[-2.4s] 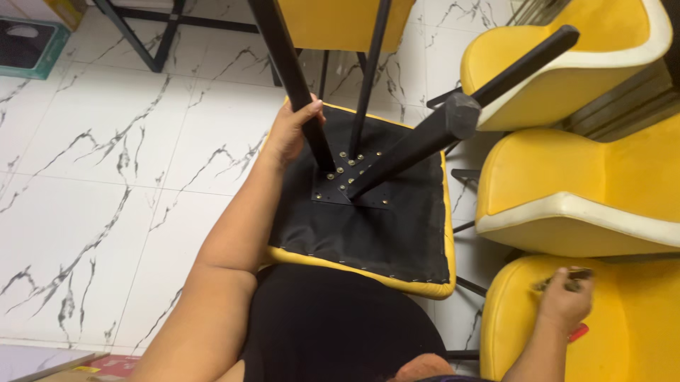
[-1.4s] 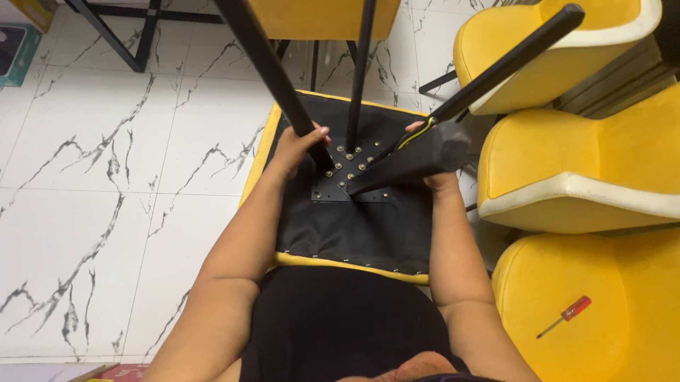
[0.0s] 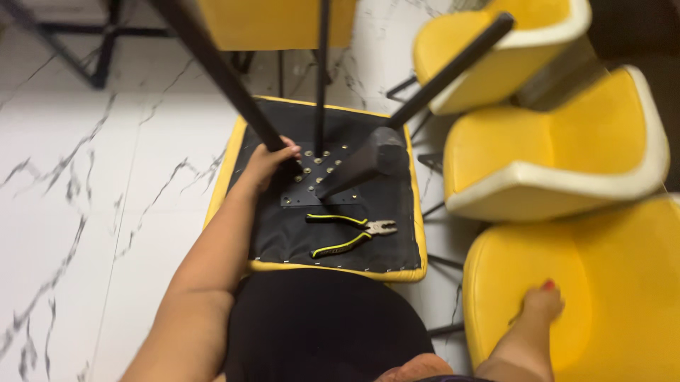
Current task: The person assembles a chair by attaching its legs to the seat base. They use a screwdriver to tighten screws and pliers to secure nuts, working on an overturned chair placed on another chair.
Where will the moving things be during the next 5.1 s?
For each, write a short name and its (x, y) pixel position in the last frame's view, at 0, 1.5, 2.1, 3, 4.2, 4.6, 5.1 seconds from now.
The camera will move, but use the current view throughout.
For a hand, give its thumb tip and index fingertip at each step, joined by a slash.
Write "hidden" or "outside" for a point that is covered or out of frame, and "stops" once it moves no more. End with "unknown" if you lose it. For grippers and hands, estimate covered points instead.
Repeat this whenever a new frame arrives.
red-handled screwdriver: (545, 290) hidden hidden hidden hidden (334, 144) (334, 138)
yellow chair with black underside and black legs: (322, 186) (310, 190) (304, 193) (308, 187) stops
left hand: (296, 149)/(294, 149) (341, 160)/(348, 155) (355, 183)/(363, 182) (356, 190)/(362, 189) (356, 167)/(365, 159) (358, 175)/(357, 175) (358, 170)/(361, 169)
right hand: (541, 280)/(550, 282) (391, 140)/(388, 131) (380, 144)/(380, 161) (378, 143)/(376, 160) (367, 124)/(361, 132) (354, 140)/(347, 140) (350, 130)/(348, 127)

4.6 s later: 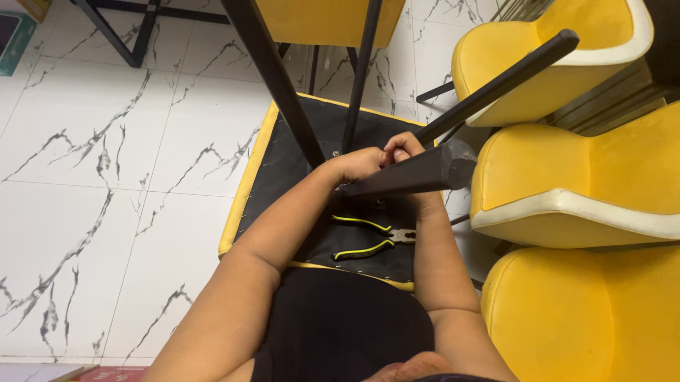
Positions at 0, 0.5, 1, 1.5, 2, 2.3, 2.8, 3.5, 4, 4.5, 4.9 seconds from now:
left hand: (391, 184)/(389, 183) (390, 178)/(393, 177) (392, 178)/(398, 171) (392, 178)/(395, 179) stops
right hand: (394, 149)/(387, 149) (391, 138)/(389, 136) (395, 139)/(387, 143) (392, 138)/(391, 142) (391, 140)/(395, 143) (396, 133)/(393, 145) (400, 134)/(396, 148) (391, 143)/(396, 144) (397, 138)/(399, 141) (397, 132)/(395, 147) (399, 132)/(398, 147)

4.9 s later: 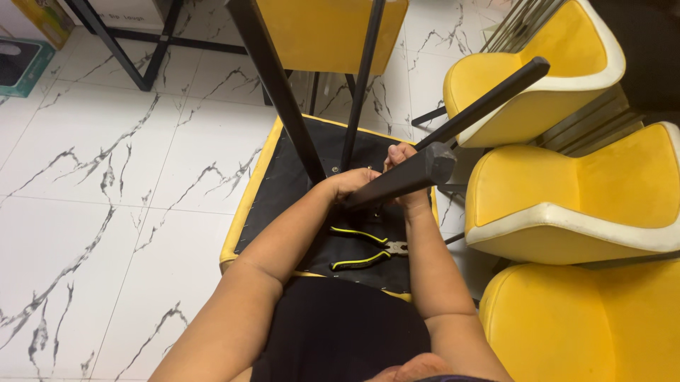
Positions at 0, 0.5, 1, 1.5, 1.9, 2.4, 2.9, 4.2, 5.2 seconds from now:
right hand: (392, 146)/(391, 161) (396, 147)/(395, 157) (391, 149)/(395, 162) (384, 156)/(389, 158) (393, 156)/(391, 160) (388, 158)/(392, 160) (400, 148)/(397, 157) (388, 159)/(394, 161) (415, 153)/(409, 152)

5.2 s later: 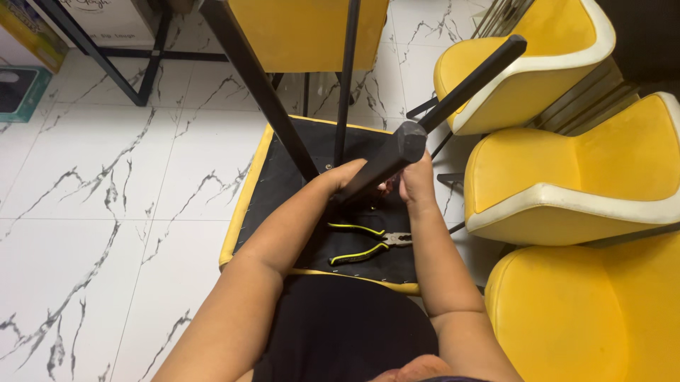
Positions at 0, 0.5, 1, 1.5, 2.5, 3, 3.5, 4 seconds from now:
right hand: (405, 141)/(399, 140) (401, 135)/(395, 136) (408, 136)/(402, 135) (399, 130)/(394, 141) (399, 130)/(396, 138) (391, 137)/(394, 142) (399, 138)/(401, 142) (390, 139)/(394, 140)

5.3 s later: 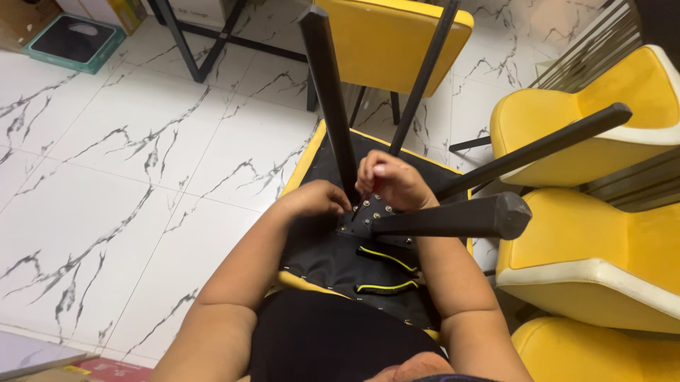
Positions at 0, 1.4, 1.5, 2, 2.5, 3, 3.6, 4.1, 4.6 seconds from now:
left hand: (340, 214)/(347, 209) (349, 216)/(355, 214) (349, 216)/(354, 215) (359, 217)/(361, 212) (362, 212)/(366, 203) (365, 206)/(367, 197) (364, 206)/(367, 193) (361, 206)/(362, 195) (356, 209)/(356, 206)
right hand: (379, 169)/(376, 177) (349, 166)/(344, 185) (343, 170)/(342, 189) (329, 186)/(336, 203) (334, 176)/(335, 189) (344, 167)/(344, 163) (338, 173)/(339, 163) (334, 174)/(329, 169) (334, 174)/(330, 177)

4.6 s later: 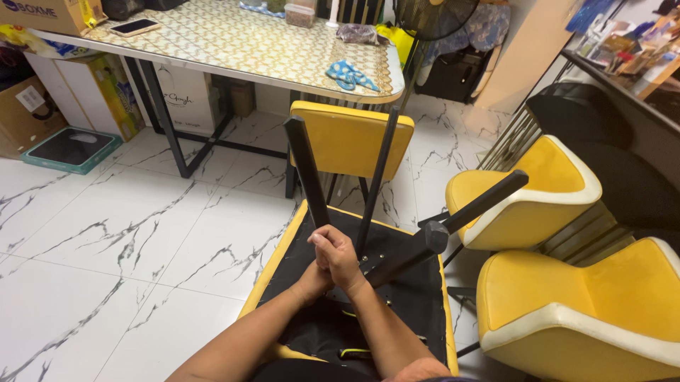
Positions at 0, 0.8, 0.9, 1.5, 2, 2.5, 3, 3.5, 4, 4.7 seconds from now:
red-handled screwdriver: hidden (327, 243) (331, 244) (334, 246) (336, 247) (338, 257) (340, 257) (339, 263) (339, 265) (334, 254)
left hand: (338, 275)/(339, 273) (347, 257)/(346, 251) (348, 257)/(346, 250) (345, 270)/(346, 261) (348, 271)/(351, 265) (337, 267)/(345, 265) (339, 268)/(346, 267) (337, 267)/(347, 265) (337, 267)/(346, 263) (335, 262)/(340, 259)
right hand: (316, 238)/(312, 241) (312, 242)/(321, 229) (315, 239)/(320, 231) (317, 234)/(316, 237) (318, 236)/(321, 234) (324, 272)/(339, 233) (348, 243)/(338, 225) (333, 233)/(340, 242) (340, 227)/(344, 239) (329, 226)/(328, 232)

